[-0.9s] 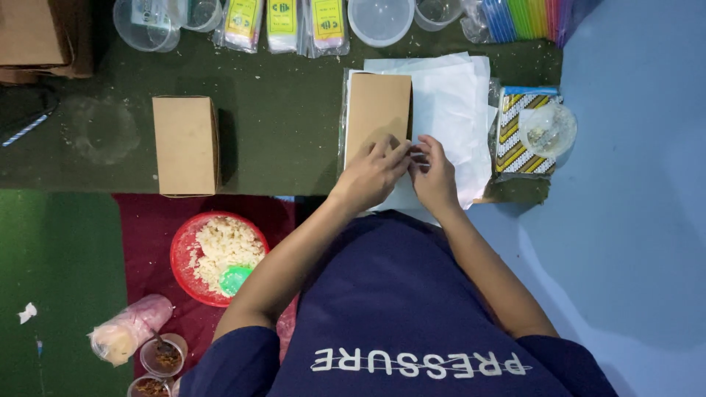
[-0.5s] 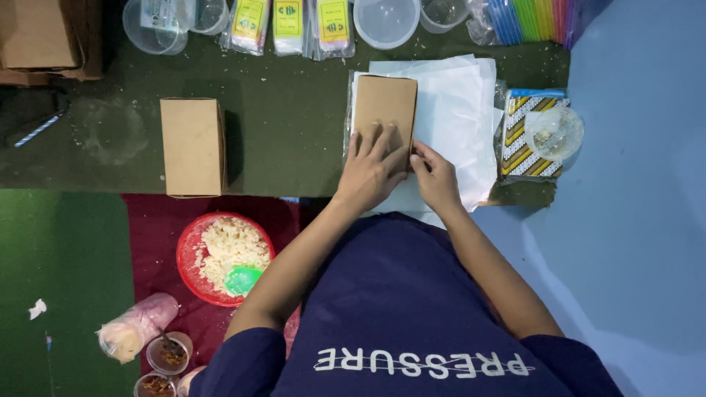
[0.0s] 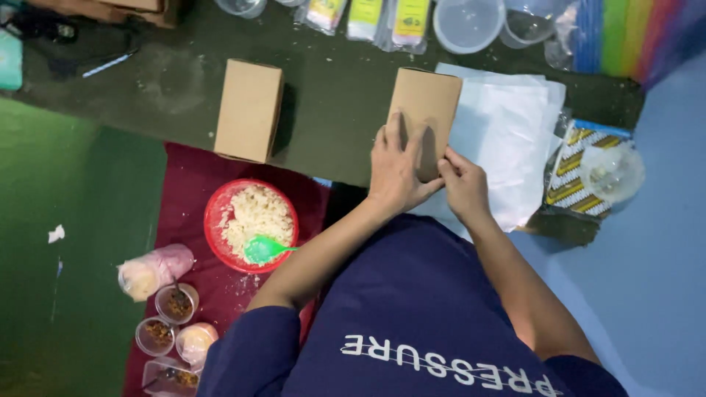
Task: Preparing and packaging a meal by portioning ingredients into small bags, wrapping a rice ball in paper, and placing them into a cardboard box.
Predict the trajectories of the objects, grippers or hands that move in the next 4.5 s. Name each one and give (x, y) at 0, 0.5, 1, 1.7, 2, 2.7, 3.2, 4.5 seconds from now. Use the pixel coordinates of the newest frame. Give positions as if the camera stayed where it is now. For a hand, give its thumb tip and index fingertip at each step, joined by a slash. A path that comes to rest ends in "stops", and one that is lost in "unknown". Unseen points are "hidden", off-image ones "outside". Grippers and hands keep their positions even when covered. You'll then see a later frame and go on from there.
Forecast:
closed brown cardboard box: (422, 121) (344, 137) (326, 136) (272, 115) (254, 113) stops
closed brown cardboard box: (248, 110) (248, 110) (261, 114) (226, 102) (207, 98) stops
empty hinged cardboard box: (135, 4) (135, 4) (135, 4) (135, 4) (135, 4) outside outside (343, 115)
left hand: (440, 182)/(424, 124) (304, 143)/(257, 112) (286, 149)/(242, 113) (251, 136)/(211, 103) (232, 133)/(192, 97) (156, 15)/(156, 15) (197, 79)/(197, 82) (283, 129)/(281, 118)
right hand: (436, 159)/(443, 146) (359, 161)/(374, 141) (345, 157)/(356, 135) (290, 148)/(303, 119) (274, 150)/(284, 118) (284, 107)/(289, 60) (231, 64)/(257, 35) (387, 150)/(391, 140)

